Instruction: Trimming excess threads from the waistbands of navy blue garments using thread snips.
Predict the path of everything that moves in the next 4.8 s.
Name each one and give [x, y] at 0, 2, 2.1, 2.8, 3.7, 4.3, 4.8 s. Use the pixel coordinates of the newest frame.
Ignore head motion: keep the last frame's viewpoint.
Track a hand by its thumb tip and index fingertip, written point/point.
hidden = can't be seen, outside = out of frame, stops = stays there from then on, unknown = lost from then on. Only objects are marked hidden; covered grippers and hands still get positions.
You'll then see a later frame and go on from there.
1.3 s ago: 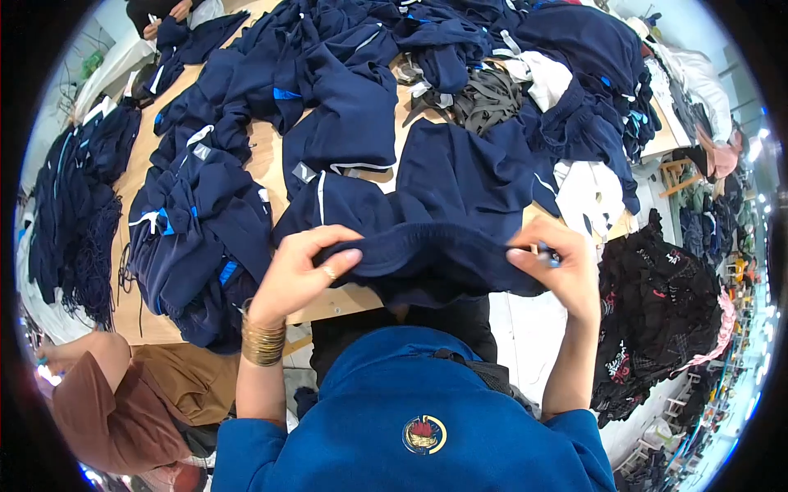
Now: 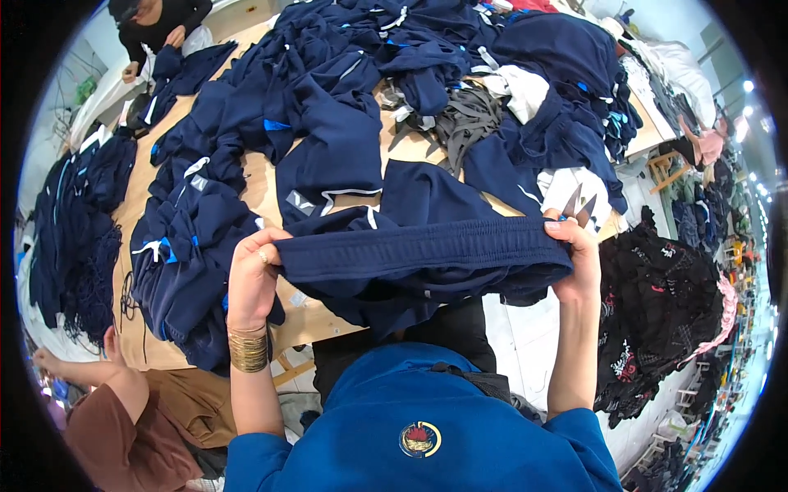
navy blue shorts: [419, 246] [401, 233] [401, 233] [392, 229] [395, 240] [388, 256] [418, 245]
blue-handled thread snips: [575, 214] [476, 236] [477, 236] [472, 256] [490, 257] [415, 232] [543, 183]
left hand: [280, 254]/[294, 244] [403, 273]/[403, 255] [403, 272]/[403, 255] [406, 275]/[408, 275] [372, 304]/[372, 316] [360, 275]/[357, 249] [307, 228]/[331, 208]
right hand: [543, 227]/[542, 225] [454, 253]/[450, 244] [455, 253]/[450, 244] [456, 268]/[472, 243] [469, 269]/[487, 245] [418, 243]/[414, 227] [508, 222]/[493, 190]

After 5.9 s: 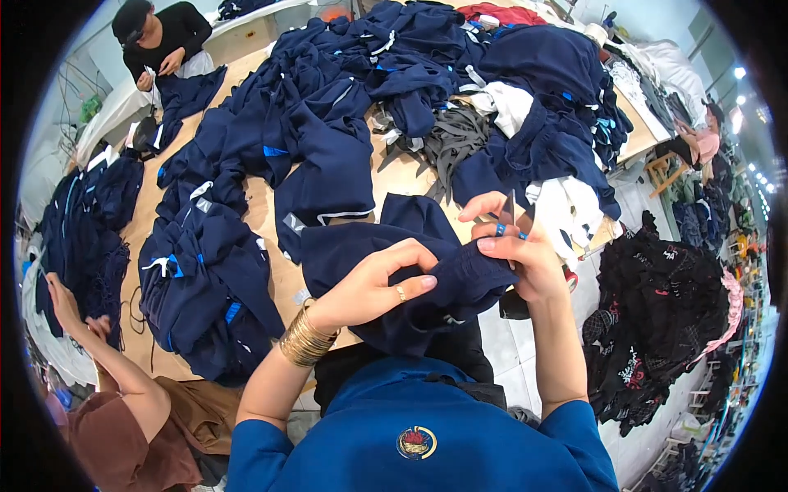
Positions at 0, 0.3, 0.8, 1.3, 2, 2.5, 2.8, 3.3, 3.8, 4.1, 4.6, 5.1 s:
navy blue shorts: [400, 258] [405, 256] [400, 255] [397, 254] [399, 254] [394, 251] [432, 259] [397, 279] [394, 283] [386, 283] [363, 284] [365, 283]
blue-handled thread snips: [512, 223] [484, 263] [470, 300] [467, 304] [462, 306] [475, 305] [590, 201] [579, 208] [561, 200] [510, 218] [426, 295] [420, 308]
left hand: [434, 284]/[434, 274] [425, 283]/[427, 288] [421, 284]/[422, 298] [419, 286]/[427, 299] [422, 290]/[425, 303] [424, 301]/[429, 291] [349, 291]/[372, 254] [295, 291]/[322, 269] [328, 291]/[339, 276] [352, 288]/[371, 288] [331, 295]/[347, 288] [350, 288]/[360, 280]
right hand: [484, 247]/[469, 220] [470, 271]/[468, 237] [464, 315]/[480, 292] [467, 319]/[480, 296] [464, 320]/[476, 299] [450, 317]/[456, 302] [559, 208]/[560, 222] [560, 212]/[555, 216] [546, 207]/[540, 207] [491, 224]/[490, 216] [412, 305]/[397, 289] [404, 310]/[398, 292]

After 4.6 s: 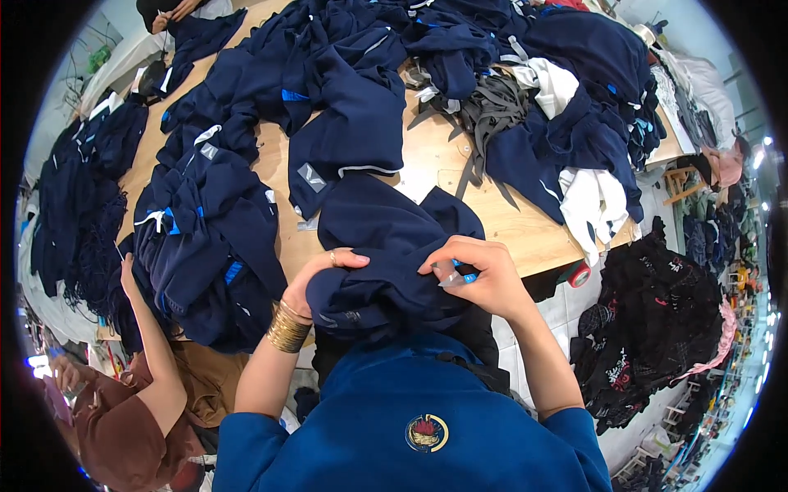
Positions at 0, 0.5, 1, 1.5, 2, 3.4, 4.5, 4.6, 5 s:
navy blue shorts: [392, 256] [394, 255] [394, 246] [399, 245] [400, 246] [365, 231] [342, 246] stops
blue-handled thread snips: [458, 276] [449, 288] [466, 294] [458, 287] [455, 289] [452, 263] [419, 331] [432, 299] [420, 227]
left hand: [348, 261]/[367, 255] [371, 256]/[382, 248] [420, 287]/[409, 273] [422, 299]/[417, 276] [425, 301]/[418, 280] [406, 259]/[406, 239] [272, 228]/[279, 213] [274, 233]/[280, 220] [273, 231]/[287, 219]
right hand: [441, 284]/[428, 265] [431, 289]/[427, 268] [440, 293]/[442, 271] [448, 305]/[470, 280] [447, 301]/[467, 284] [425, 261]/[422, 253] [421, 323]/[404, 317] [417, 304]/[408, 291] [399, 232]/[405, 217]

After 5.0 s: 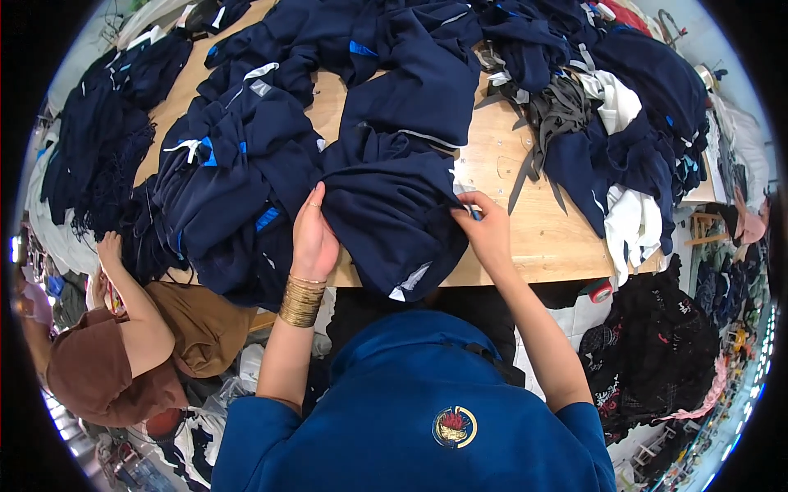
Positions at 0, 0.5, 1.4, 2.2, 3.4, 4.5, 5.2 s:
navy blue shorts: [392, 215] [395, 216] [514, 225] [496, 198] [523, 174] [165, 25] [116, 78]
blue-handled thread snips: [472, 210] [526, 194] [643, 184] [611, 181] [710, 187] [689, 226] [624, 277]
left hand: [317, 186]/[333, 176] [280, 193]/[299, 198] [369, 217]/[373, 207] [383, 157]/[431, 156] [328, 130]/[357, 99] unknown
right hand: [450, 212]/[457, 198] [505, 191]/[501, 190] [632, 194]/[631, 187] [585, 177]/[591, 174] [701, 183]/[714, 167] [675, 216]/[667, 190] [606, 274]/[605, 257]

